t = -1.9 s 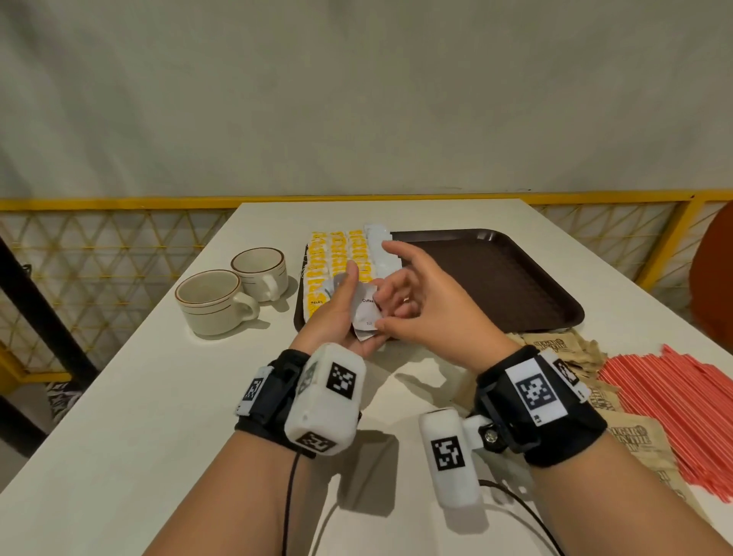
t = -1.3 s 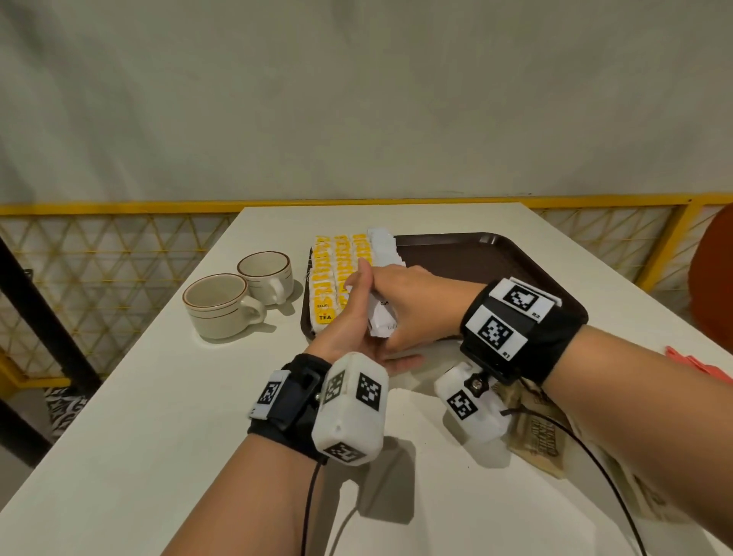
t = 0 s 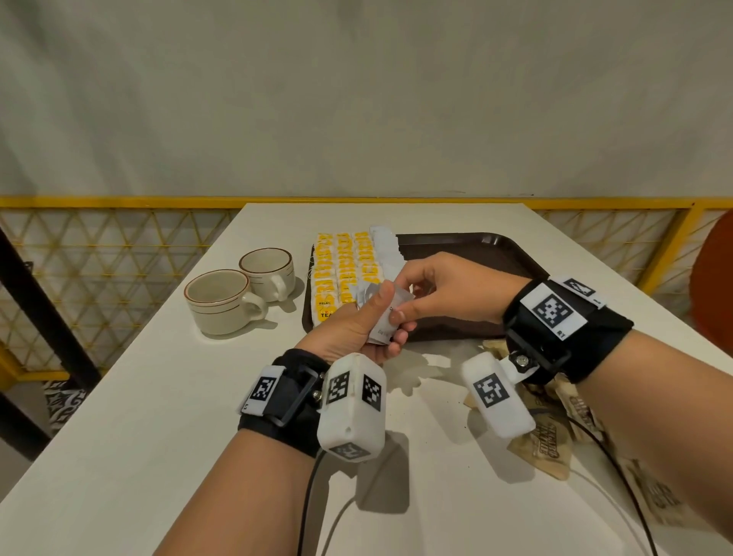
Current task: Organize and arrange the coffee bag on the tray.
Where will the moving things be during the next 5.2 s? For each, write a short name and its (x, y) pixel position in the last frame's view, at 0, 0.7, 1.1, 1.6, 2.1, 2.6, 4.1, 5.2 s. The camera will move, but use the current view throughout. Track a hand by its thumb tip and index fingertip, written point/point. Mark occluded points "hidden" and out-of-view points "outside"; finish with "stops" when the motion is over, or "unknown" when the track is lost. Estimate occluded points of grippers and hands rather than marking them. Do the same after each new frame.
white coffee sachets: (389, 312) (418, 291) (407, 298) (406, 311) (406, 313) (405, 307) hidden hidden
small stack of white coffee sachets: (376, 312) (352, 304) (356, 307) (357, 307) (358, 307) (359, 307) (417, 290) (419, 314)
left hand: (395, 283)/(414, 308) (347, 254)/(368, 289) (351, 255)/(372, 288) (353, 255)/(374, 290) (352, 254)/(373, 288) (356, 256)/(375, 290) (399, 268)/(404, 274) (380, 293)/(397, 290)
right hand: (389, 315)/(388, 307) (421, 293)/(415, 279) (411, 303)/(411, 284) (415, 315)/(414, 290) (410, 311)/(412, 287) (410, 305)/(412, 287) (424, 300)/(425, 293) (433, 322)/(433, 307)

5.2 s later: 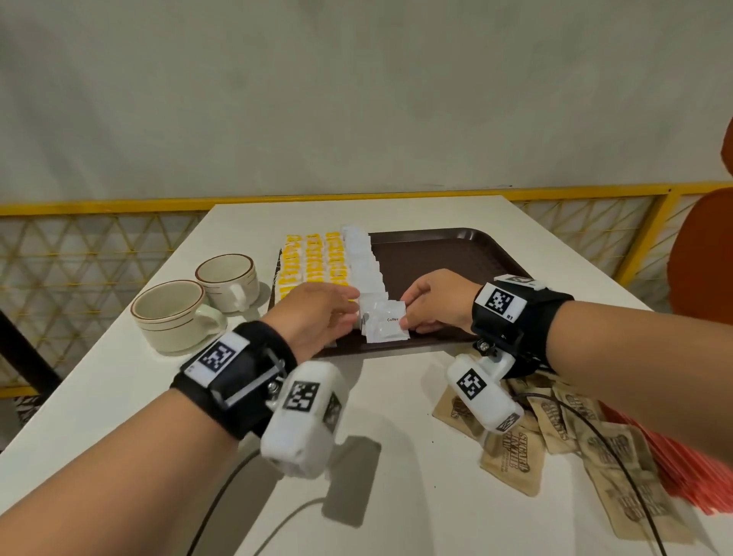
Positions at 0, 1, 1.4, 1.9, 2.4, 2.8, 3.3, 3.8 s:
left hand: (343, 301)/(360, 297) (360, 292)/(356, 296) (357, 293)/(356, 299) (350, 272)/(358, 278) (364, 290)/(356, 282) (358, 286)/(350, 285) (370, 292)/(354, 287) (367, 264)/(363, 272)
right hand: (402, 327)/(402, 312) (396, 320)/(397, 303) (397, 322)/(394, 310) (393, 309)/(393, 302) (380, 317)/(386, 300) (380, 314)/(383, 298) (384, 317)/(387, 301) (390, 310)/(391, 294)

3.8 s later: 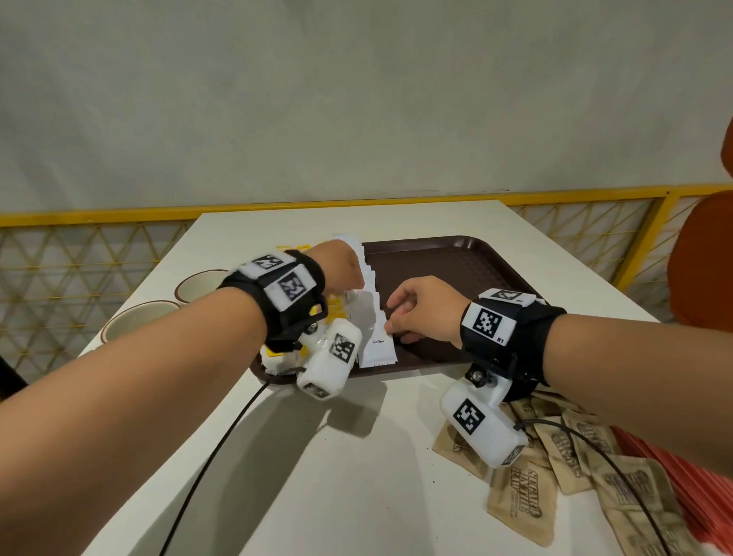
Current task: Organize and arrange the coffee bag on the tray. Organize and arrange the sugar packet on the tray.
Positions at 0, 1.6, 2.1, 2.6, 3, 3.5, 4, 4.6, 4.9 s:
bunch of brown sugar packets: (554, 447) (554, 447) (554, 447) (554, 447) (554, 447) (554, 447) (540, 418) (511, 397) (490, 388)
small stack of brown sugar packets: hidden hidden hidden hidden hidden hidden (471, 443) (487, 480) (467, 468)
left hand: (360, 280)/(356, 287) (332, 262)/(340, 271) (337, 254)/(337, 260) (344, 258)/(332, 259) (339, 245)/(333, 252) (326, 260)/(344, 261) (463, 419)/(476, 417) (490, 491)/(500, 465) (472, 482)/(481, 446)
right hand: (385, 329)/(386, 312) (382, 290)/(374, 284) (379, 283)/(370, 276) (373, 281)/(364, 273) (386, 282)/(378, 274) (380, 302)/(378, 302) (570, 429)/(509, 379) (548, 444)/(480, 370) (508, 398)/(476, 376)

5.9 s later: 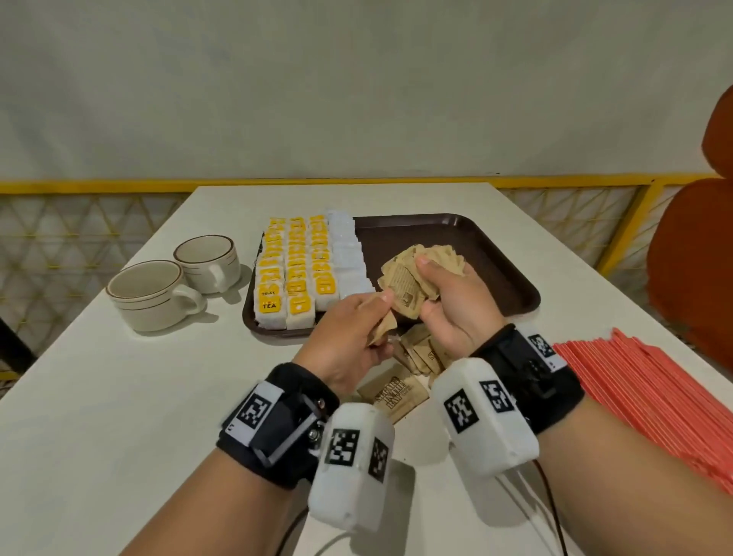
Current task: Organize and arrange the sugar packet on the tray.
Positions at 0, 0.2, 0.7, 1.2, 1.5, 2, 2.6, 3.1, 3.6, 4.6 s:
bunch of brown sugar packets: (418, 276) (398, 276) (410, 265) (397, 301) (400, 291) (403, 288) (422, 280) (416, 283) (406, 304) (413, 296)
small stack of brown sugar packets: (384, 327) (375, 321) (344, 315) (341, 287) (349, 303) (338, 319) (324, 311) (341, 323) (338, 316) (351, 338)
left hand: (394, 290)/(406, 304) (386, 297)/(390, 298) (337, 301)/(343, 280) (339, 283)/(336, 264) (357, 296)/(357, 287) (357, 288)/(350, 282) (335, 288)/(330, 273) (354, 289)/(371, 289) (351, 286)/(346, 290) (373, 323)/(379, 300)
right hand: (416, 260)/(416, 254) (393, 265)/(389, 256) (394, 264)/(398, 246) (380, 313)/(371, 286) (381, 303)/(377, 273) (383, 294)/(379, 268) (397, 281)/(401, 258) (383, 288)/(386, 269) (370, 304)/(366, 290) (389, 278)/(388, 278)

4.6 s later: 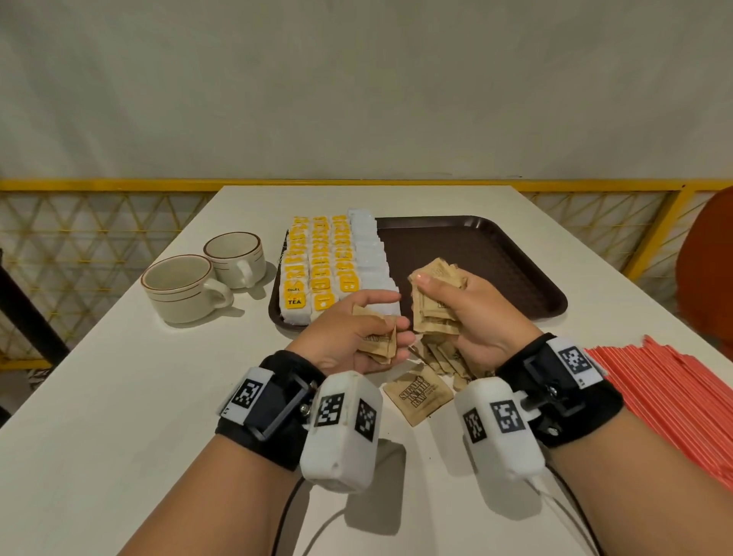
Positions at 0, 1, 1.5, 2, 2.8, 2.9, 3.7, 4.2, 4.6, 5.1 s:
bunch of brown sugar packets: (436, 297) (419, 294) (437, 285) (441, 286) (428, 296) (427, 297) (419, 306) (417, 302) (417, 304) (420, 295)
small stack of brown sugar packets: (377, 336) (367, 310) (353, 327) (349, 325) (386, 336) (388, 338) (373, 314) (362, 289) (352, 300) (356, 310)
left hand: (399, 321)/(405, 299) (413, 315)/(404, 318) (381, 295)/(380, 296) (374, 295)/(373, 295) (395, 312)/(407, 308) (393, 318)/(400, 304) (350, 253)/(386, 254) (381, 267)/(394, 253) (329, 248)/(360, 262) (378, 274)/(381, 283)
right hand: (416, 276)/(414, 276) (403, 296)/(395, 280) (420, 270)/(415, 268) (414, 275)/(420, 274) (397, 300)/(401, 293) (394, 301)/(401, 294) (390, 314)/(385, 296) (391, 304)/(388, 288) (407, 290)/(390, 289) (402, 293)/(390, 274)

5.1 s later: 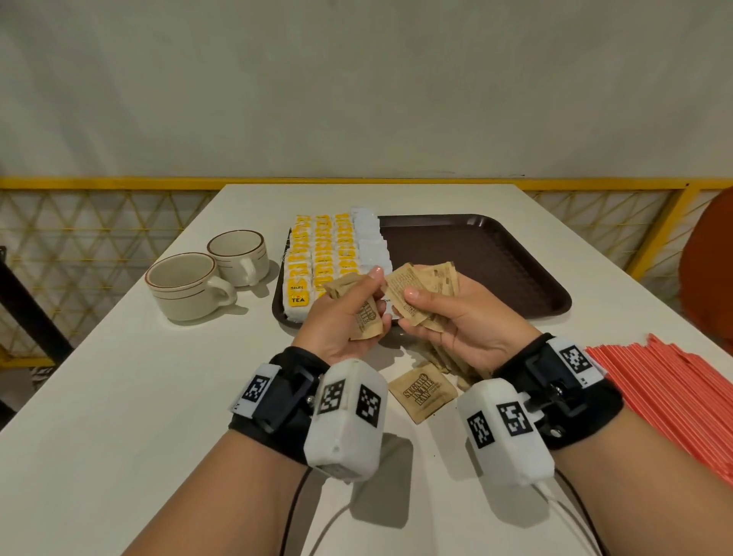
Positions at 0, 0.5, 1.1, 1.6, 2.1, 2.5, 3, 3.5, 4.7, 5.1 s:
bunch of brown sugar packets: (424, 292) (444, 281) (442, 291) (447, 291) (442, 305) (435, 294) (407, 333) (413, 328) (415, 319) (421, 299)
small stack of brown sugar packets: (360, 307) (363, 317) (369, 315) (349, 306) (344, 304) (360, 303) (355, 299) (359, 295) (349, 292) (358, 304)
left hand: (382, 272)/(385, 281) (382, 287)/(384, 287) (347, 253)/(396, 277) (381, 303)/(383, 294) (378, 308)/(379, 305) (332, 243)/(362, 261) (306, 243)/(349, 260) (313, 239)/(361, 249) (364, 264)/(367, 266) (395, 293)/(387, 291)
right hand: (406, 291)/(394, 272) (411, 291)/(405, 258) (411, 282)/(405, 282) (416, 273)/(408, 274) (405, 303)/(403, 305) (407, 286)/(391, 280) (367, 320)/(366, 337) (376, 316)/(373, 326) (392, 304)/(383, 307) (397, 296)/(391, 284)

